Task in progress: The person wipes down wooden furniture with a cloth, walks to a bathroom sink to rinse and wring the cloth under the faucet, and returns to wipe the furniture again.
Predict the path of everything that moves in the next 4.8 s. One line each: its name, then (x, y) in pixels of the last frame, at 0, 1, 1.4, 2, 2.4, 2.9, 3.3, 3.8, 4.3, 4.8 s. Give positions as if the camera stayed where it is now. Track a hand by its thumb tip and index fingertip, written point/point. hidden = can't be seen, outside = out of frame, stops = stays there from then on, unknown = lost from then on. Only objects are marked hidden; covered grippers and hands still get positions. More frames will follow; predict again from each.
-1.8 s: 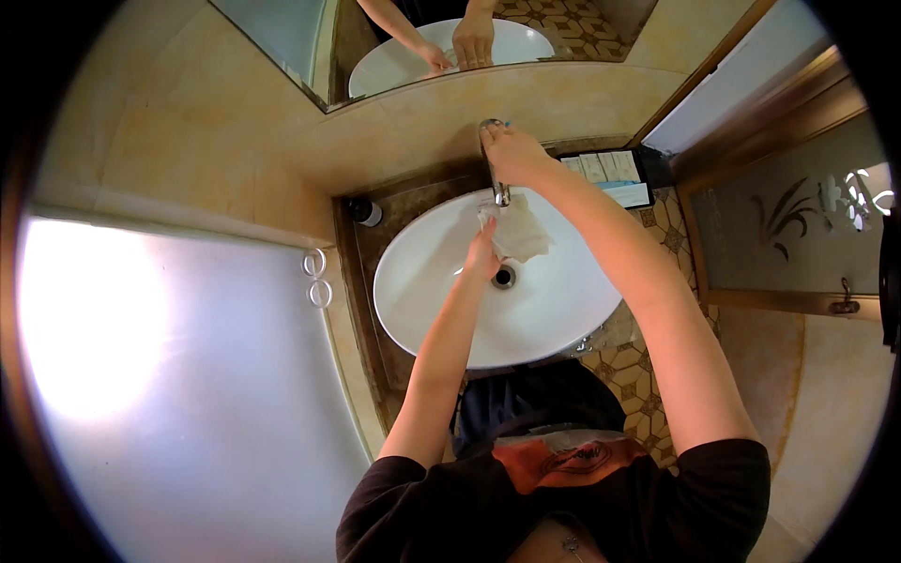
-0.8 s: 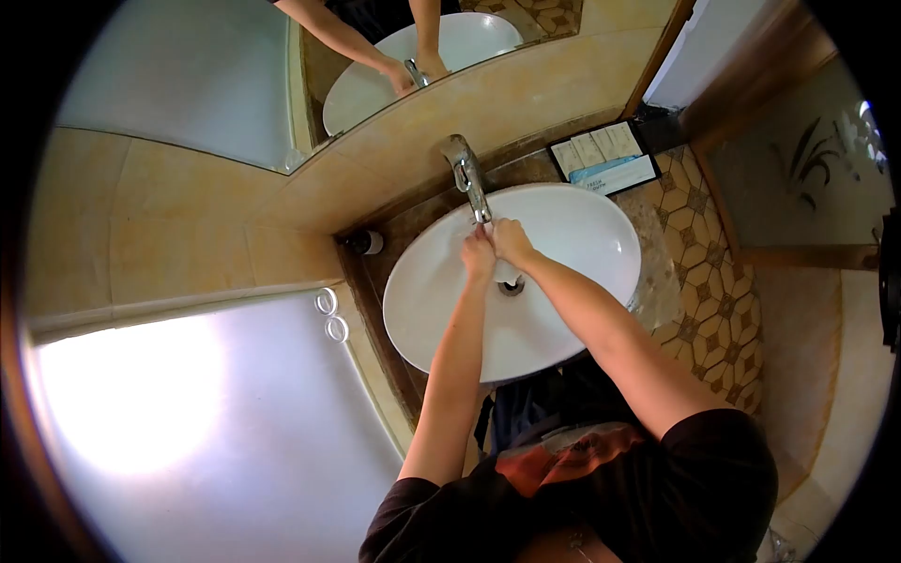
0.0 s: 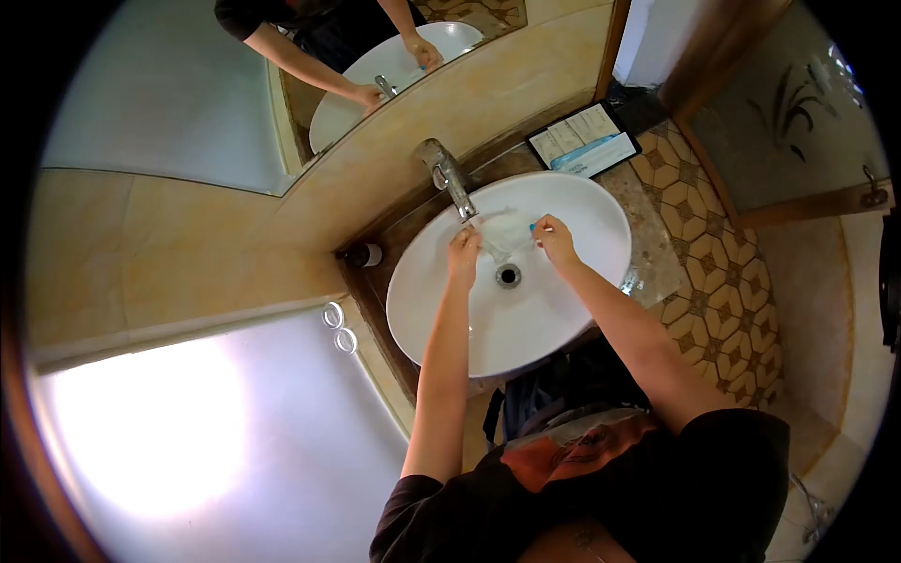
white cleaning cloth: (501, 234) (516, 237) (511, 234) (495, 226) (497, 244) (502, 231) (491, 236) (503, 246) (510, 251) (503, 243)
left hand: (479, 235)/(479, 236) (500, 219)/(496, 228) (493, 228)/(494, 226) (472, 240)/(472, 240) (462, 222)/(468, 225) (496, 213)/(508, 209) (486, 224)/(496, 223) (465, 225)/(462, 221) (487, 231)/(506, 235) (461, 236)/(465, 247)
right hand: (531, 228)/(535, 232) (537, 241)/(542, 232) (527, 221)/(528, 222) (518, 209)/(512, 205) (514, 215)/(517, 215) (499, 208)/(500, 220) (487, 222)/(488, 230) (507, 219)/(497, 237) (508, 220)/(501, 236) (527, 215)/(527, 214)

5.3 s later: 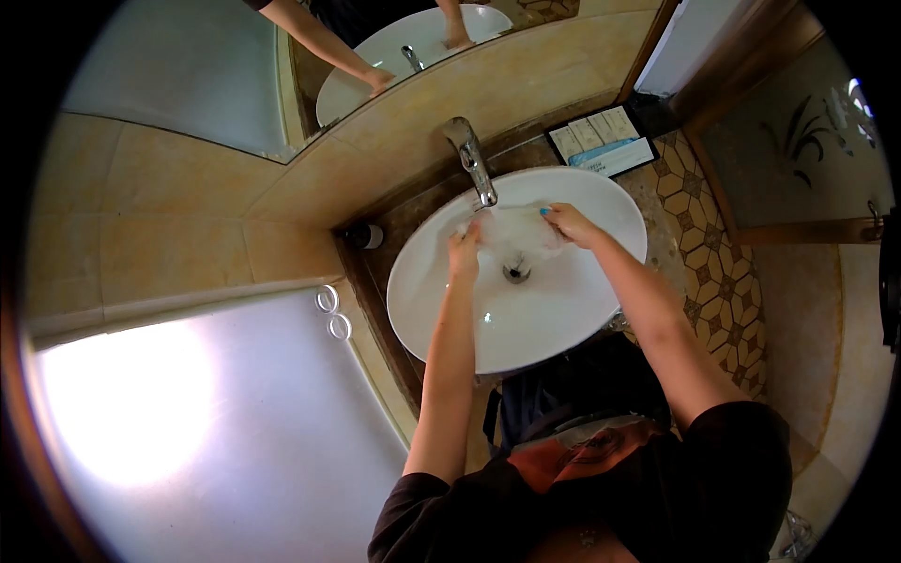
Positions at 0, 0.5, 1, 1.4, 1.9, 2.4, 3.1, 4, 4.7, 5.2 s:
white cleaning cloth: (514, 235) (500, 236) (522, 237) (517, 232) (513, 237) (501, 223) (519, 231) (491, 230) (526, 219) (517, 229)
left hand: (475, 223)/(479, 218) (506, 222)/(517, 217) (507, 208)/(515, 212) (482, 224)/(480, 221) (500, 229)/(503, 225) (501, 219)/(512, 217) (499, 207)/(490, 204) (481, 207)/(489, 213) (486, 201)/(491, 199) (496, 220)/(485, 226)
right hand: (542, 215)/(542, 221) (498, 228)/(502, 233) (523, 215)/(522, 223) (547, 210)/(548, 226) (520, 199)/(519, 214) (499, 216)/(504, 223) (544, 213)/(530, 220) (494, 240)/(498, 243) (548, 179)/(547, 195) (553, 219)/(552, 221)

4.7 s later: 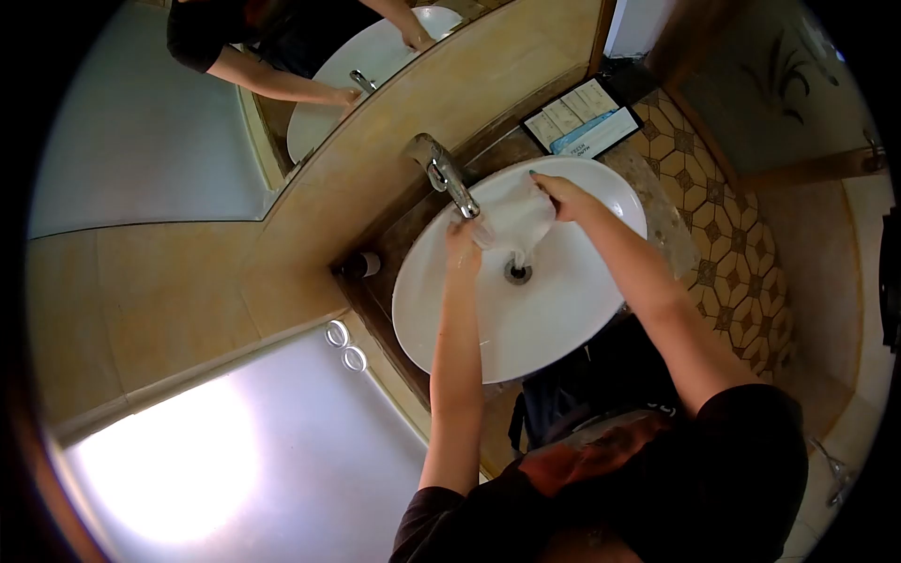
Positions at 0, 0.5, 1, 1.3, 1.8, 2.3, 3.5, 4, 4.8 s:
white cleaning cloth: (514, 221) (506, 234) (507, 234) (506, 225) (497, 235) (496, 227) (477, 250) (526, 209) (517, 222)
left hand: (469, 212)/(474, 208) (483, 229)/(473, 236) (478, 252)/(483, 234) (482, 244)/(476, 240) (478, 209)/(485, 207) (492, 215)/(503, 212) (487, 258)/(464, 239) (498, 251)/(480, 245) (457, 228)/(456, 237)
right hand: (529, 174)/(531, 191) (540, 218)/(540, 219) (545, 231)/(548, 228) (541, 194)/(539, 201) (504, 235)/(506, 233) (498, 220)/(502, 232) (491, 253)/(487, 245) (565, 183)/(570, 187) (582, 205)/(589, 196)

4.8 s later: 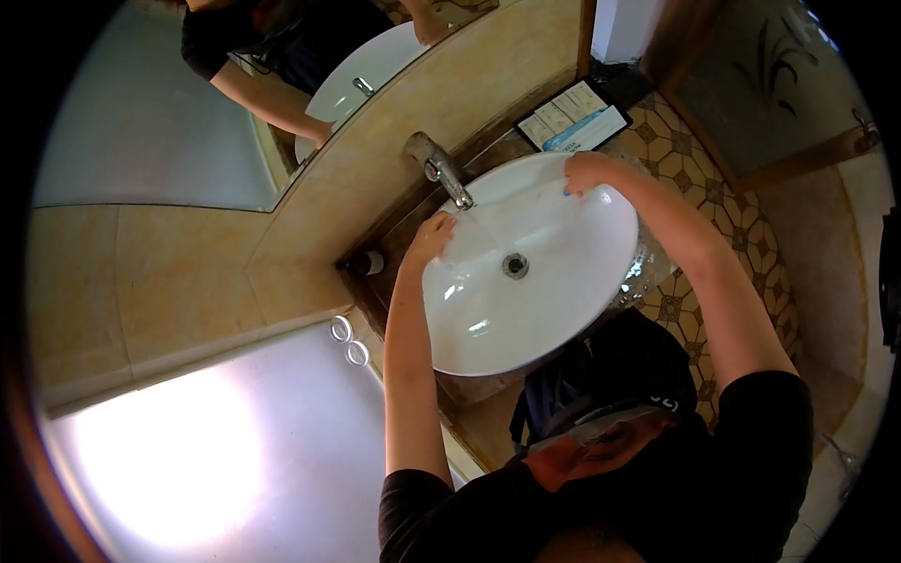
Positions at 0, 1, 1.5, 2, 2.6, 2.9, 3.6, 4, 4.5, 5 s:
white cleaning cloth: (510, 214) (503, 202) (476, 230) (498, 233) (506, 250) (512, 253) (493, 220) (470, 251) (496, 274) (520, 283)
left hand: (454, 221)/(453, 230) (470, 220)/(468, 210) (449, 249)/(451, 236) (455, 232)/(466, 224) (446, 262)/(472, 265) (455, 261)/(478, 263) (468, 223)/(472, 213) (459, 244)/(454, 240) (459, 269)/(472, 263) (531, 283)/(535, 277)
right hand: (571, 196)/(579, 188) (550, 194)/(542, 181) (494, 222)/(491, 209) (521, 236)/(512, 226) (521, 211)/(514, 211) (527, 214)/(529, 226) (520, 209)/(508, 187) (456, 189)/(426, 164) (524, 274)/(497, 251) (533, 266)/(513, 263)

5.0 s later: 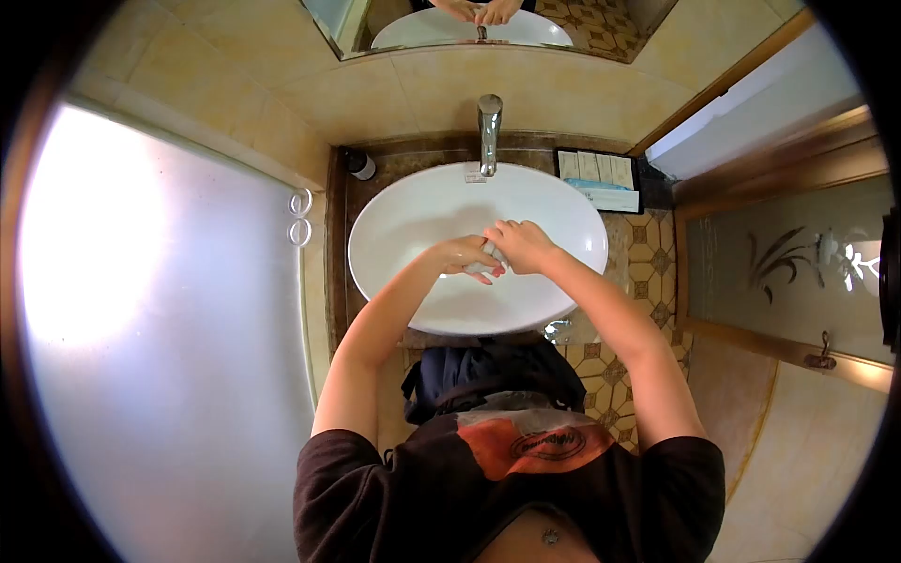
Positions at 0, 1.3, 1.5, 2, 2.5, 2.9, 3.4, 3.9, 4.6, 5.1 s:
white cleaning cloth: (490, 259) (499, 263) (496, 261) (495, 297) (526, 310) (672, 369) (748, 382) (778, 314) (762, 192) (736, 103)
left hand: (500, 263)/(504, 262) (498, 274)/(503, 251) (494, 275)/(492, 256) (485, 300)/(478, 300) (523, 304)/(518, 264) (678, 371)/(675, 355) (740, 361)/(740, 354) (784, 298)/(788, 296) (763, 167)/(761, 172) (717, 77)/(713, 79)
right hand: (508, 254)/(495, 239) (512, 264)/(504, 249) (511, 269)/(505, 257) (504, 303)/(507, 304) (526, 334)/(541, 311) (681, 374)/(672, 367) (746, 410)/(746, 403) (757, 335)/(761, 325) (771, 189)/(768, 185) (752, 107)/(748, 107)

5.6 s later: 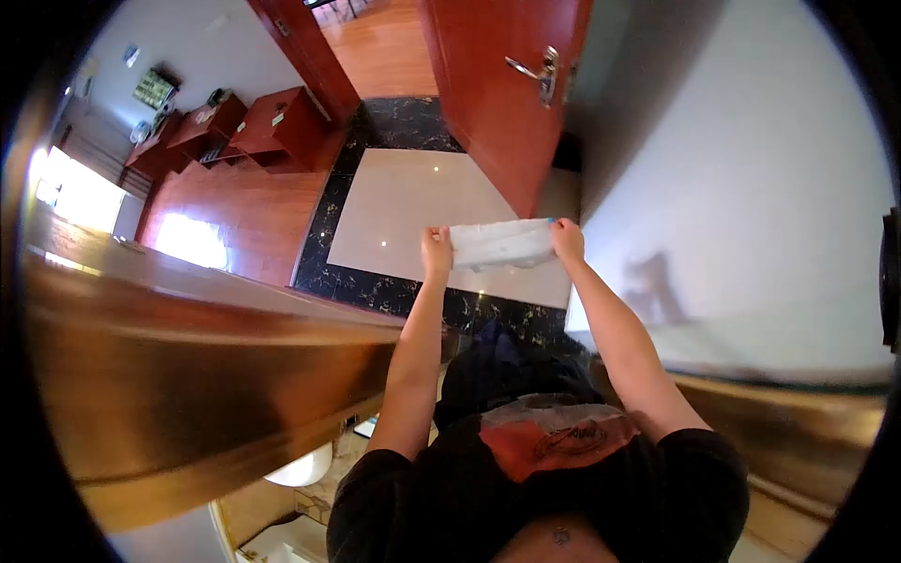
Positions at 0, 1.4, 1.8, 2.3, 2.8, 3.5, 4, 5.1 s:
white cleaning cloth: (501, 243) (358, 137) (281, 132) (246, 117) (215, 126) (172, 161) (162, 158) (138, 174)
left hand: (444, 230)/(436, 230) (328, 138)/(326, 144) (279, 115)/(278, 118) (239, 121)/(237, 125) (204, 138)/(204, 139) (162, 159)/(163, 159) (151, 157)/(157, 156) (127, 174)/(131, 173)
right hand: (552, 223)/(553, 225) (380, 117)/(382, 117) (290, 122)/(290, 123) (240, 113)/(242, 119) (206, 124)/(208, 129) (185, 151)/(185, 152) (170, 150)/(171, 154) (146, 162)/(149, 164)

